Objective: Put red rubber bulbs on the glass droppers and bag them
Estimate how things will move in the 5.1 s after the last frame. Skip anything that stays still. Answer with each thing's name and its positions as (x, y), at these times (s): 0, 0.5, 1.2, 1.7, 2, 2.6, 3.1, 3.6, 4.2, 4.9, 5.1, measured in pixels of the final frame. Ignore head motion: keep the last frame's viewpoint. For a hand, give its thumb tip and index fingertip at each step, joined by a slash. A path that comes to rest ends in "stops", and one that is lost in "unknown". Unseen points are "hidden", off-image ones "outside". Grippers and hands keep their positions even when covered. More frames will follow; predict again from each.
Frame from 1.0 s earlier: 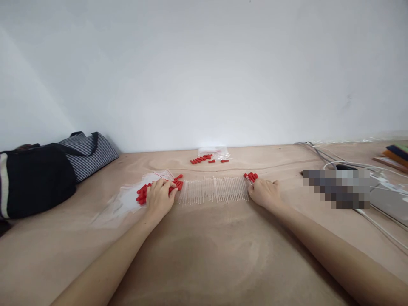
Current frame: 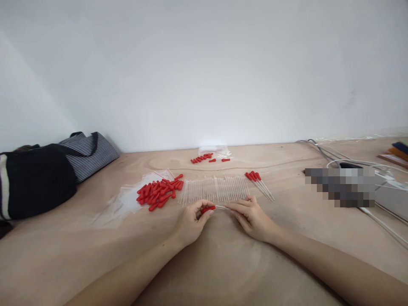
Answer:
red rubber bulb: (208, 208) (209, 211) (210, 213) (209, 216) (210, 218) (210, 217) (209, 212) (248, 175) stops
clear glass dropper tube: (225, 207) (225, 211) (226, 212) (225, 214) (225, 215) (225, 214) (224, 211) (257, 183) hidden hidden hidden
left hand: (212, 212)/(214, 208) (214, 213)/(216, 206) (217, 216)/(217, 209) (217, 219)/(218, 210) (217, 221)/(219, 210) (219, 219)/(220, 217) (218, 216)/(219, 213) (184, 193)/(182, 191) (180, 197)/(176, 196) (176, 196)/(171, 196) (175, 194)/(170, 196)
right hand: (234, 212)/(224, 210) (232, 213)/(225, 214) (236, 213)/(223, 212) (233, 214)/(224, 218) (231, 214)/(227, 220) (230, 213)/(226, 218) (227, 213)/(221, 217) (258, 184)/(258, 188) (254, 182)/(256, 186) (251, 185)/(251, 190) (251, 183)/(252, 188)

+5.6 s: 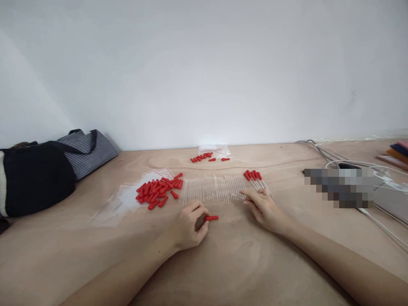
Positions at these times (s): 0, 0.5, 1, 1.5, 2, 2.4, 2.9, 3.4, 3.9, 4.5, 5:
red rubber bulb: (212, 218) (210, 207) (210, 209) (209, 212) (209, 214) (208, 215) (211, 211) (266, 174) (263, 178) stops
clear glass dropper tube: (244, 196) (227, 208) (226, 210) (225, 212) (224, 214) (224, 214) (227, 211) (275, 180) (269, 185) hidden hidden
red rubber bulb: hidden hidden hidden hidden hidden hidden hidden hidden hidden (173, 193) (196, 202)
left hand: (207, 222)/(212, 218) (214, 211)/(215, 211) (215, 213)/(215, 209) (216, 216)/(217, 210) (217, 218)/(216, 210) (217, 219)/(218, 209) (215, 215)/(219, 212) (197, 200)/(195, 191) (173, 189)/(172, 191) (176, 194)/(172, 194) (198, 203)/(200, 202)
right hand: (248, 202)/(240, 197) (233, 211)/(227, 213) (231, 215)/(225, 216) (236, 215)/(225, 216) (232, 214)/(222, 216) (230, 214)/(221, 217) (230, 213)/(224, 214) (272, 181)/(270, 183) (268, 183)/(267, 181) (245, 186)/(249, 192) (245, 183)/(248, 188)

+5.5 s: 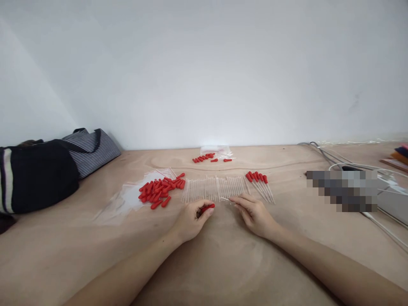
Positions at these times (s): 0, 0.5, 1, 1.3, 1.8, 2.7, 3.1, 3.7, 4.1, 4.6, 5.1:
red rubber bulb: (209, 207) (208, 207) (209, 214) (210, 217) (212, 219) (245, 175) stops
clear glass dropper tube: (230, 201) (225, 207) (226, 213) (225, 215) (225, 216) (255, 184) (253, 184) hidden hidden hidden (255, 190)
red rubber bulb: hidden hidden hidden hidden hidden hidden hidden hidden hidden (179, 183) (210, 218)
clear glass dropper tube: hidden hidden hidden hidden hidden hidden hidden (244, 190) (245, 187) (249, 186) (237, 205)
left hand: (212, 210)/(215, 206) (213, 209)/(215, 206) (215, 214)/(217, 216) (218, 218)/(219, 219) (218, 219)/(219, 220) (199, 200)/(198, 192) (189, 196)/(188, 194) (181, 197)/(177, 191) (183, 186)/(180, 186) (183, 182)/(180, 186) (209, 220)/(213, 219)
right hand: (238, 206)/(228, 203) (230, 212)/(222, 210) (235, 213)/(226, 216) (234, 214)/(226, 219) (229, 216)/(224, 220) (252, 184)/(252, 186) (253, 185)/(251, 182) (250, 186)/(248, 187) (248, 183)/(249, 187) (253, 192)/(254, 196) (246, 207)/(237, 206)

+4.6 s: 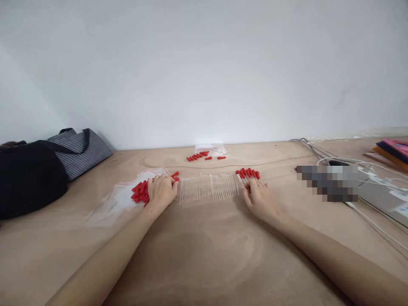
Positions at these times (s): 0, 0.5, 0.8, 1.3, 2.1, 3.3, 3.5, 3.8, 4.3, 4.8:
red rubber bulb: (173, 183) (203, 216) (207, 208) (205, 206) (204, 210) (206, 208) (204, 210) (207, 210) stops
clear glass dropper tube: (242, 183) (230, 202) (225, 207) (222, 209) (221, 210) (221, 208) (221, 209) (222, 209) (222, 213) (221, 212)
left hand: (177, 181)/(174, 186) (202, 217)/(207, 216) (209, 210)/(211, 212) (209, 210)/(210, 209) (211, 213)/(211, 208) (214, 209)/(212, 210) (215, 211)/(212, 211) (212, 216)/(212, 206) (211, 213)/(213, 211) (211, 213)/(212, 214)
right hand: (245, 188)/(247, 192) (239, 203)/(230, 202) (231, 207)/(225, 208) (227, 210)/(221, 213) (227, 214)/(221, 217) (226, 210)/(221, 213) (226, 210)/(220, 214) (226, 209)/(220, 211) (225, 213)/(221, 215) (224, 212)/(220, 216)

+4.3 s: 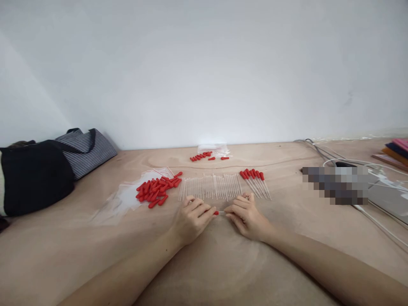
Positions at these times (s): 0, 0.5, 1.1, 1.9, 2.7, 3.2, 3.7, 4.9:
red rubber bulb: (215, 213) (214, 213) (213, 212) (240, 174) stops
clear glass dropper tube: (226, 213) (225, 213) (225, 212) (246, 181) hidden hidden hidden (246, 185)
red rubber bulb: (178, 175) (178, 175) (178, 175) (178, 175) (179, 174) (181, 167) (206, 211) (205, 208)
clear glass dropper tube: hidden hidden hidden hidden (239, 185) (238, 191) (232, 199) (221, 211)
left hand: (215, 213)/(217, 211) (215, 213)/(216, 215) (214, 213)/(216, 215) (204, 208)/(205, 203) (180, 178)/(178, 178) (184, 169)/(182, 174) (207, 213)/(208, 212) (208, 210)/(208, 209)
right hand: (229, 214)/(225, 216) (228, 213)/(224, 216) (226, 213)/(222, 214) (247, 180)/(248, 184) (244, 181)/(245, 184) (244, 195)/(244, 198) (241, 201)/(237, 203) (225, 214)/(220, 213)

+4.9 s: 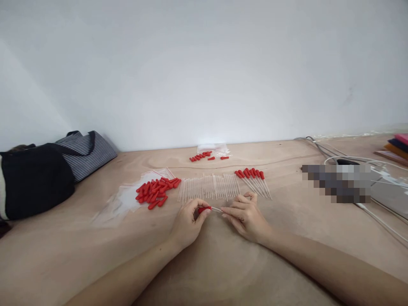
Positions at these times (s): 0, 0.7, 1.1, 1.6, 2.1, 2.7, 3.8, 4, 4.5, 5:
red rubber bulb: (205, 209) (205, 215) (205, 214) (207, 214) (207, 213) (209, 202) (237, 174) stops
clear glass dropper tube: (221, 211) (221, 213) (221, 212) (221, 212) (222, 211) (224, 203) (244, 184) stops
red rubber bulb: hidden hidden hidden hidden hidden hidden hidden hidden (174, 185) (209, 216)
left hand: (208, 210)/(208, 210) (210, 216)/(210, 210) (211, 216)/(211, 209) (214, 216)/(215, 206) (213, 214)/(216, 213) (210, 209)/(210, 199) (175, 188)/(173, 184) (174, 188)/(174, 184) (176, 185)/(181, 182) (211, 222)/(213, 212)
right hand: (225, 214)/(220, 213) (231, 213)/(223, 216) (228, 214)/(223, 217) (225, 212)/(222, 216) (225, 210)/(223, 214) (228, 202)/(225, 205) (248, 181)/(249, 181) (242, 185)/(245, 187) (240, 183)/(242, 189) (238, 189)/(238, 192)

